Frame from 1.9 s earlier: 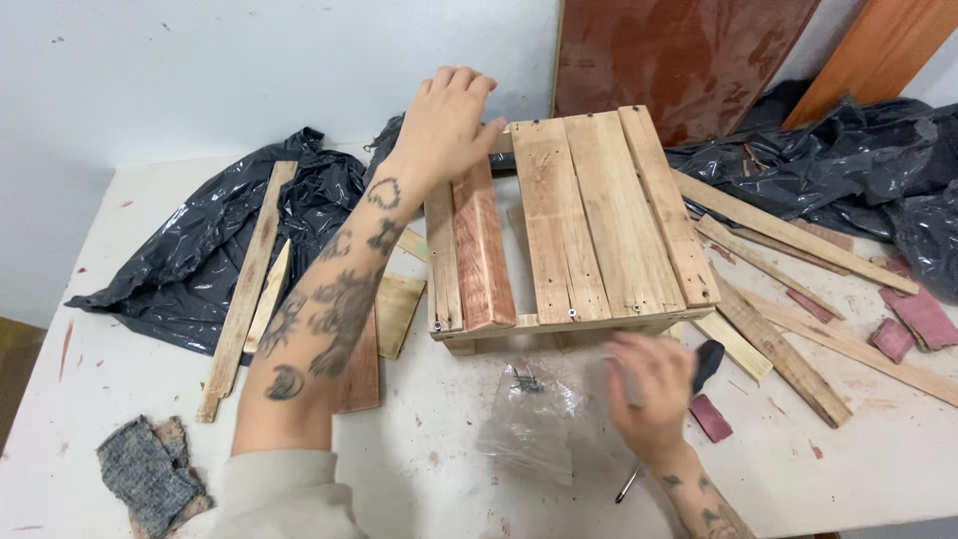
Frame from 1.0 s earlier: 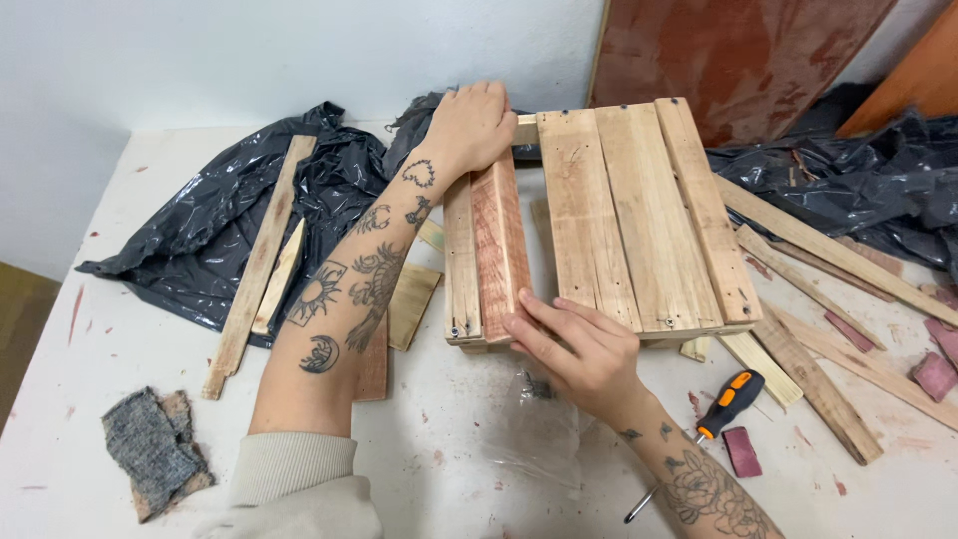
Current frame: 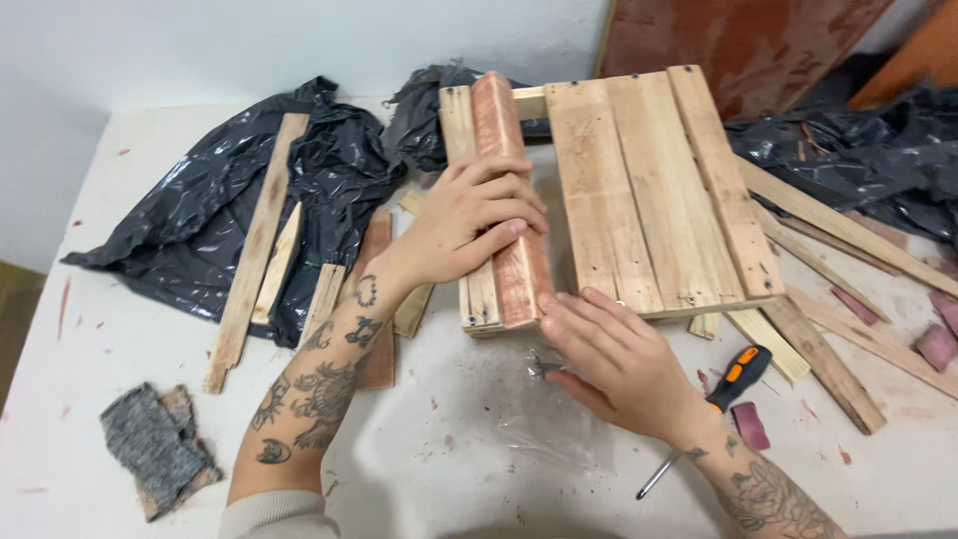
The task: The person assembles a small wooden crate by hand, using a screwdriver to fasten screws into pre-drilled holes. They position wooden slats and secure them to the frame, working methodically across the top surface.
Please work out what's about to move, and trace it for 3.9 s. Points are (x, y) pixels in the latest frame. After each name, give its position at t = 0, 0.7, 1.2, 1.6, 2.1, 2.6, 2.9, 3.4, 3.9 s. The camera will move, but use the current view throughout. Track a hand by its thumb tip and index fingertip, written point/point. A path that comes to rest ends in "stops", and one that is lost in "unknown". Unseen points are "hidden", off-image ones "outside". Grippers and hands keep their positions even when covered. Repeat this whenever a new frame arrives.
small wooden crate: (606, 210) (606, 210) (606, 210) (606, 210) (606, 210) (593, 205) (590, 202) stops
black and orange screwdriver: (709, 412) (709, 412) (709, 412) (709, 412) (709, 412) (744, 421) (828, 467) (787, 471) (800, 474)
clear plastic bag of screws: (546, 407) (546, 407) (567, 369) (564, 366) (576, 390) stops
left hand: (527, 224)/(542, 233) (520, 218)/(540, 233) (517, 222)/(537, 235) (521, 225)/(536, 235) (577, 288)/(591, 200) (816, 276)/(769, 252) (797, 322)/(736, 265) (767, 306)/(762, 271) (789, 275)/(757, 272)
right hand: (545, 358)/(535, 316) (573, 496)/(535, 476) (591, 403)/(563, 391) (570, 392)/(559, 384) (783, 406)/(740, 371) (792, 394)/(759, 372) (864, 471)/(852, 433) (798, 529)/(769, 494) (818, 537)/(793, 463)

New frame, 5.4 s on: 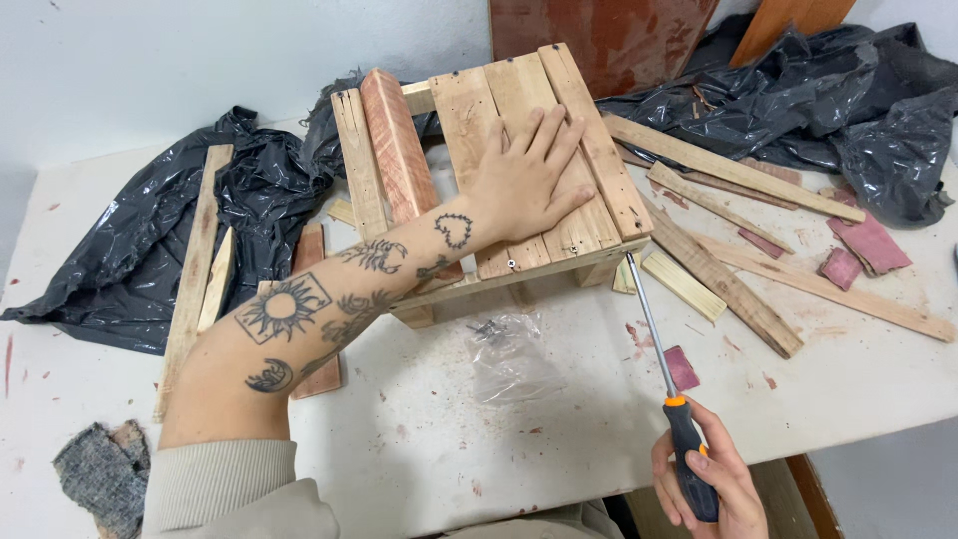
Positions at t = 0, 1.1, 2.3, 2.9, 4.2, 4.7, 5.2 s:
left hand: (596, 188)/(583, 121) (676, 207)/(624, 190) (670, 202)/(632, 195) (674, 203)/(636, 199) (677, 203)/(639, 198) (679, 227)/(636, 201) (679, 216)/(646, 208)
right hand: (693, 455)/(674, 397) (676, 457)/(662, 398) (658, 446)/(666, 390) (672, 450)/(680, 390) (650, 443)/(666, 378) (682, 431)/(664, 374) (677, 436)/(679, 361)

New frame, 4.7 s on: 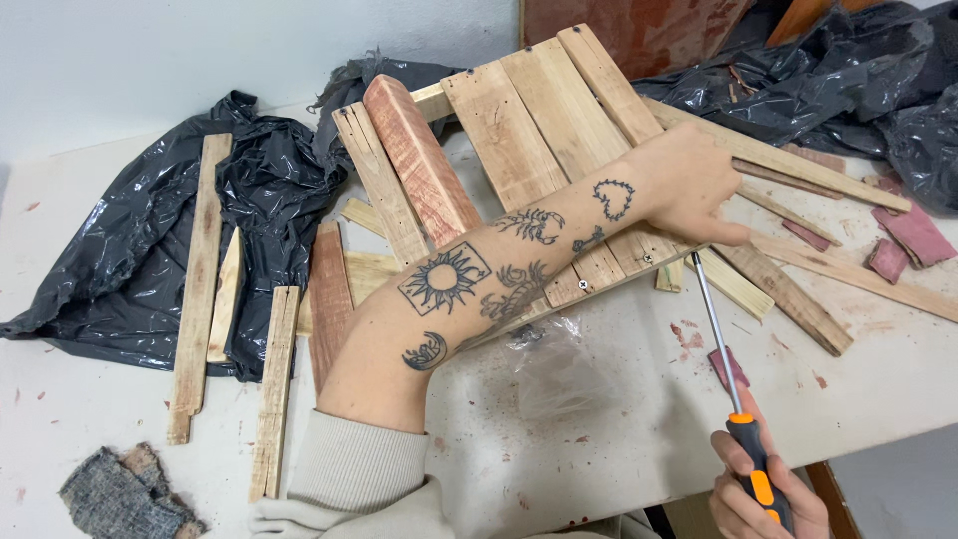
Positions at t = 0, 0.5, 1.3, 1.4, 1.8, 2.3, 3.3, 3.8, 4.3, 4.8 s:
small wooden crate: (536, 189) (533, 193) (518, 197) (516, 197) (514, 197) (511, 195) (508, 197) (508, 196) (511, 193) (501, 189)
black and orange screwdriver: (739, 416) (753, 406) (775, 406) (768, 404) (776, 410) (743, 419) (744, 413) (748, 418) (753, 409) (763, 389)
left hand: (754, 232)/(696, 200) (750, 218)/(704, 207) (756, 237)/(672, 204) (756, 238)/(669, 204) (762, 240)/(666, 200) (715, 242)/(669, 205) (713, 244)/(676, 207) (706, 249)/(667, 206) (713, 234)/(676, 206) (709, 222)/(670, 195)
right hand: (771, 460)/(741, 394) (758, 461)/(752, 377) (777, 452)/(784, 390) (769, 452)/(767, 390) (771, 455)/(777, 384) (778, 459)/(733, 393) (742, 461)/(735, 379) (790, 455)/(745, 412) (772, 448)/(727, 388) (761, 432)/(749, 375)

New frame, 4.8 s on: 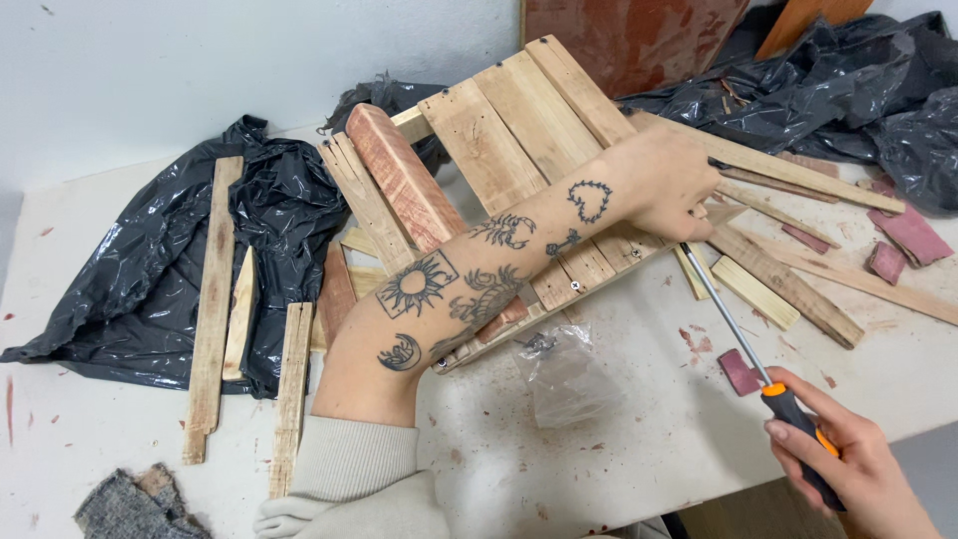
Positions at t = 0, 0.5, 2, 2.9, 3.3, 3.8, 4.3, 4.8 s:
black and orange screwdriver: (772, 388) (799, 376) (774, 390) (747, 392) (786, 382) (763, 394) (775, 392) (779, 385)
left hand: (711, 227)/(672, 202) (735, 204)/(664, 196) (693, 237)/(664, 203) (695, 243)/(673, 198) (702, 244)/(673, 205) (698, 249)/(675, 201) (689, 252)/(666, 199) (687, 247)/(668, 194)
right hand: (774, 430)/(758, 375) (857, 437)/(800, 374) (799, 452)/(765, 372) (788, 455)/(756, 418) (792, 442)/(805, 364) (784, 451)/(751, 387) (848, 448)/(799, 439) (786, 436)/(801, 381)

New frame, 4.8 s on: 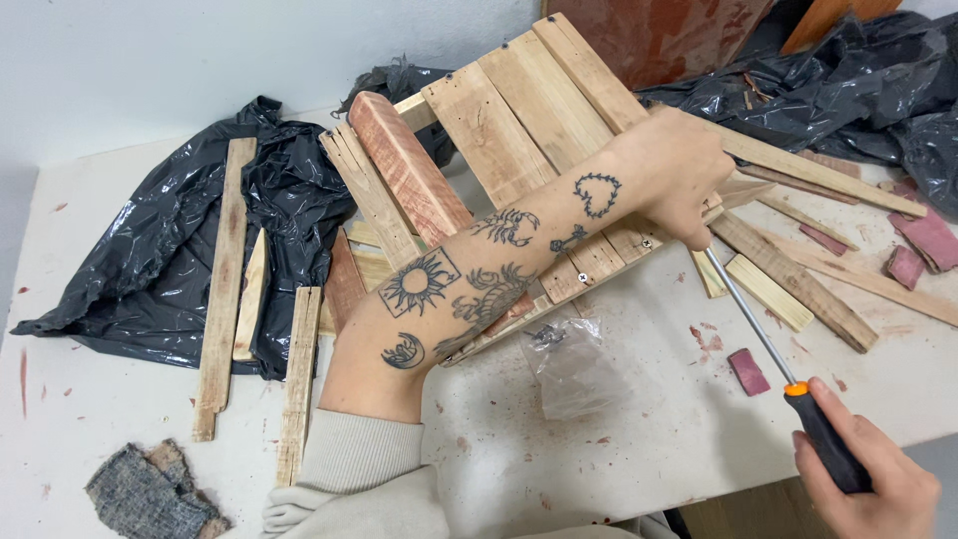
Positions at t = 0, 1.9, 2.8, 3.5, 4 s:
right hand: (799, 438)/(818, 384) (836, 451)/(774, 401) (820, 426)/(820, 375) (791, 430)/(803, 376) (802, 422)/(812, 386)

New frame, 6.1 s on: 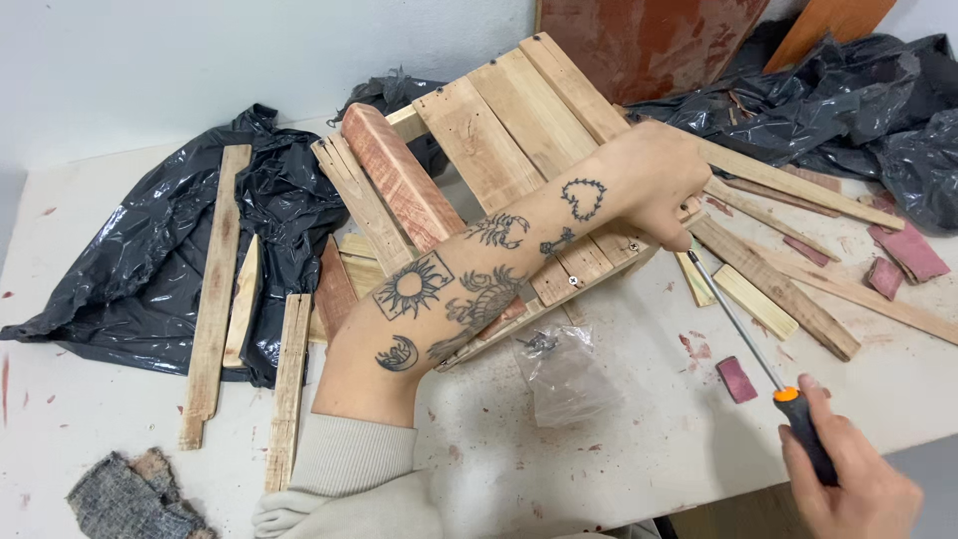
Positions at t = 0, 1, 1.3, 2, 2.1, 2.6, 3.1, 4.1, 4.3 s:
small wooden crate: (506, 199) (505, 203) (510, 211) stops
black and orange screwdriver: (784, 392) (764, 405) (756, 435) (821, 457) (865, 446) (755, 264) (733, 267) (711, 278) (712, 282)
left hand: (683, 243)/(654, 203) (686, 250)/(666, 207) (685, 272)/(660, 227) (687, 277)/(669, 230) (688, 277)/(667, 231) (663, 267)/(664, 233) (684, 287)/(670, 238) (668, 278)/(670, 233) (665, 280)/(672, 231)
right hand: (783, 431)/(800, 381) (803, 444)/(752, 412) (783, 469)/(726, 429) (771, 495)/(800, 491) (783, 459)/(824, 474) (683, 276)/(700, 236) (661, 267)/(694, 242) (660, 258)/(688, 240) (663, 253)/(688, 240)

